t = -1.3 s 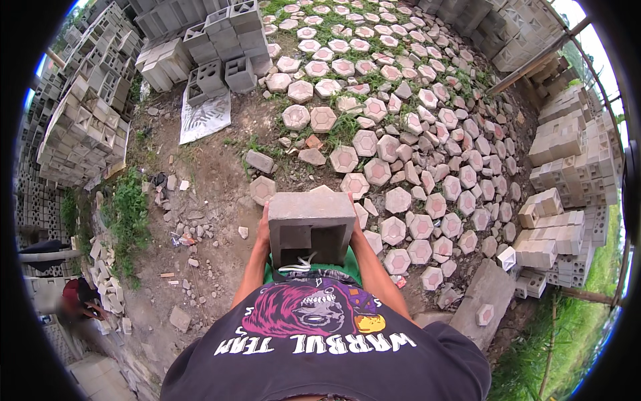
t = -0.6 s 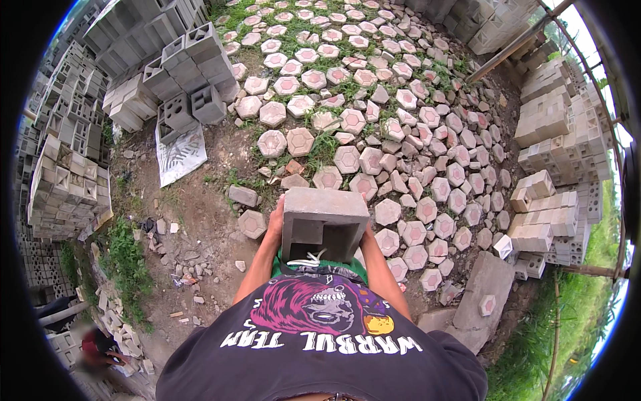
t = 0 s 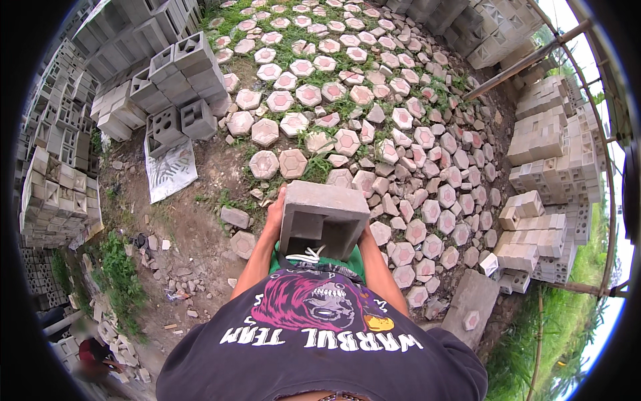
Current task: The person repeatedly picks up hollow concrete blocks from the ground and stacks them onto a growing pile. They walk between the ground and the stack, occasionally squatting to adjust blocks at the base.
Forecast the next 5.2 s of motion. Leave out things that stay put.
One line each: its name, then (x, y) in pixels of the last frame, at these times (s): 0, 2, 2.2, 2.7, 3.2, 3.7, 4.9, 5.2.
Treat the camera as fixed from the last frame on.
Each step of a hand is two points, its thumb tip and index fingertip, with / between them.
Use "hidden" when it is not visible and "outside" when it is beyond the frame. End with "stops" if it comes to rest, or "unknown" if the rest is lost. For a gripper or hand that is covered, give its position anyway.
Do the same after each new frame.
gray square concrete block with angular inner dividers: (322, 221) (368, 42) (367, 38) (370, 18) (391, 12) (397, 2) outside outside
left hand: (283, 189)/(295, 200) (345, 20)/(350, 33) (344, 19)/(348, 31) (349, 9)/(353, 14) outside/(375, 5) outside outside outside

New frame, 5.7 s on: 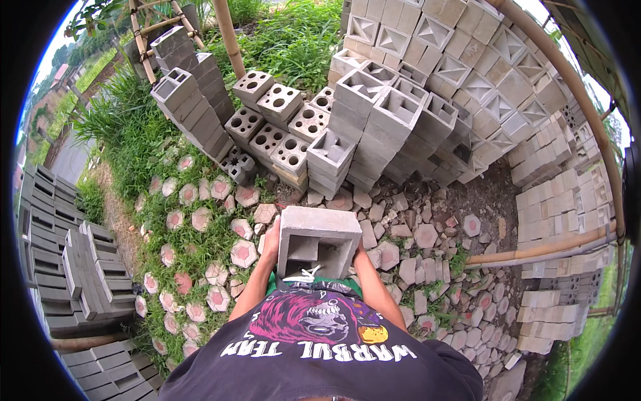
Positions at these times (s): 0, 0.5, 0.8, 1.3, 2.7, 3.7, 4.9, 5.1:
gray square concrete block with angular inner dividers: (317, 243) (299, 180) (301, 172) (326, 154) (342, 129) (346, 150) hidden hidden
left hand: (277, 219)/(287, 226) (265, 175)/(274, 184) (268, 166)/(275, 177) (302, 161)/(293, 169) (323, 134)/(319, 139) (333, 221)/(329, 220) (390, 319)/(394, 314) (386, 338)/(389, 332)
right hand: (354, 216)/(332, 220) (339, 189)/(323, 192) (335, 194)/(320, 197) (332, 170)/(335, 183) (344, 145)/(347, 151) (335, 226)/(325, 223) (383, 317)/(371, 313) (372, 332)/(361, 326)

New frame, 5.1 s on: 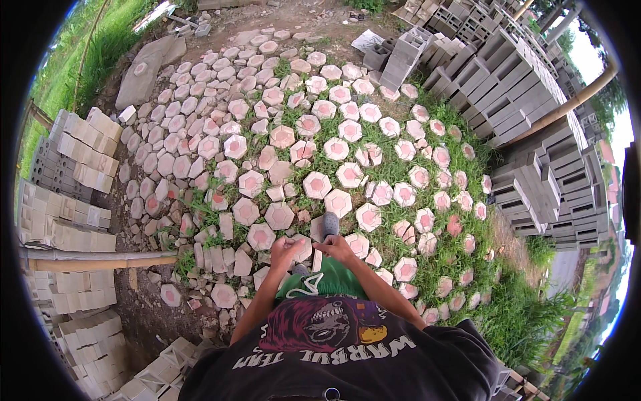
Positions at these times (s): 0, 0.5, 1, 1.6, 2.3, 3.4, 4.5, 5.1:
left hand: (303, 241)/(297, 245) (299, 174)/(299, 184) (298, 130)/(298, 140) (290, 73)/(290, 79) (275, 35)/(271, 38) (256, 8)/(253, 11) outside/(234, 1) outside
right hand: (315, 246)/(325, 250) (321, 170)/(327, 181) (318, 144)/(320, 150) (300, 75)/(302, 80) (282, 33)/(288, 36) (260, 10)/(265, 13) outside outside

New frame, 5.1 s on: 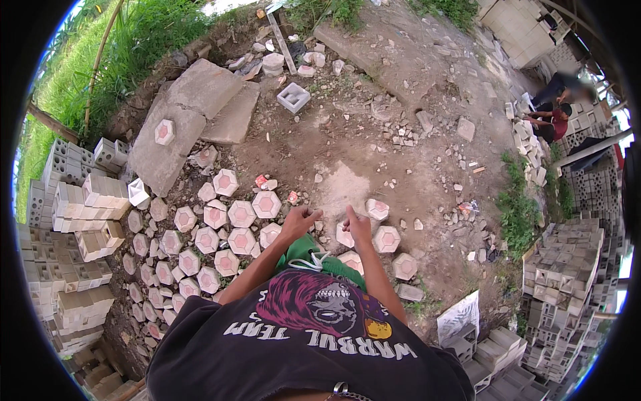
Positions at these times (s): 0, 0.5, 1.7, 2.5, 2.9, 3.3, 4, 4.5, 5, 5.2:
gray square concrete block with pointed inner relief: (293, 97) (293, 97) (293, 97) (293, 97) (295, 100) (294, 99) (285, 57) (305, 42) (311, 48) (309, 54)
left hand: (320, 213)/(312, 221) (266, 162)/(273, 164) (274, 43)/(274, 50) (279, 81)/(278, 84) (284, 103)/(282, 100) (283, 101)/(281, 99) (294, 44)/(292, 60) (330, 29)/(324, 41) (344, 41)/(332, 48) (344, 48)/(332, 58)
right hand: (348, 207)/(344, 224) (287, 162)/(292, 175) (283, 65)/(283, 72) (277, 111)/(276, 116) (296, 112)/(303, 116) (297, 112)/(304, 113) (279, 76)/(287, 83) (327, 60)/(322, 66) (326, 76)/(327, 71) (321, 83)/(321, 80)

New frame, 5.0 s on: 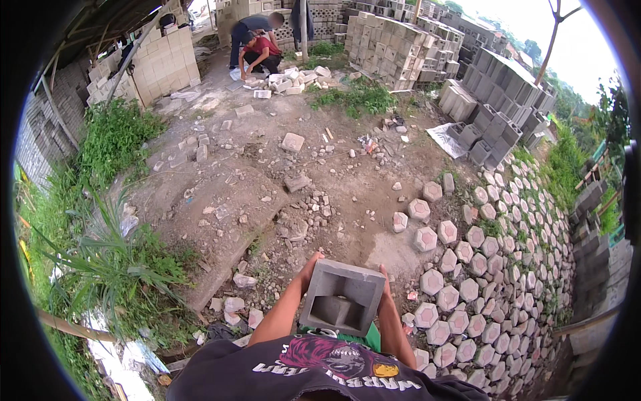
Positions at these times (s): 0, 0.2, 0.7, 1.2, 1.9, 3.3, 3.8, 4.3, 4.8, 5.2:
gray square concrete block with pointed inner relief: (342, 297) (353, 297) (404, 260) (444, 247) (486, 218) (535, 208) (546, 199) (548, 199) (566, 201) (573, 205)
left hand: (322, 254)/(336, 268) (339, 252)/(353, 267) (399, 220)/(409, 236) (448, 210)/(449, 225) (491, 196)/(488, 208) (537, 191)/(533, 197) (545, 186)/(543, 193) (548, 186)/(546, 195) (565, 188)/(563, 195) (572, 195)/(570, 200)
right hand: (384, 266)/(362, 272) (390, 271)/(376, 275) (439, 245)/(425, 248) (475, 247)/(462, 246) (508, 233)/(498, 228) (548, 222)/(539, 219) (558, 212)/(550, 208) (559, 211)/(553, 209) (574, 213)/(569, 211) (580, 217)/(575, 213)

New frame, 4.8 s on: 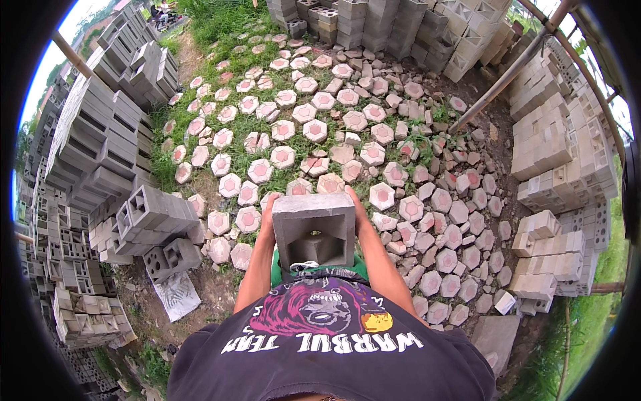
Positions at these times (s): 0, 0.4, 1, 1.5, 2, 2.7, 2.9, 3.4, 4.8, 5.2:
gray square concrete block with pointed inner relief: (314, 232) (324, 188) (322, 101) (300, 68) (307, 38) (320, 15) (319, 14) (317, 14) (339, 0) (339, 1)
left hand: (274, 196)/(287, 201) (290, 149)/(300, 158) (298, 72)/(304, 85) (269, 56)/(278, 65) (280, 27)/(288, 34) (309, 2)/(313, 9) (308, 1)/(313, 9) (305, 3)/(309, 9) outside outside
right hand: (347, 187)/(331, 196) (359, 149)/(341, 158) (352, 78)/(337, 85) (313, 44)/(304, 53) (322, 20)/(314, 27) (343, 8)/(333, 11) (342, 7)/(333, 13) (338, 7)/(331, 13) outside/(349, 4) (341, 3)/(344, 10)

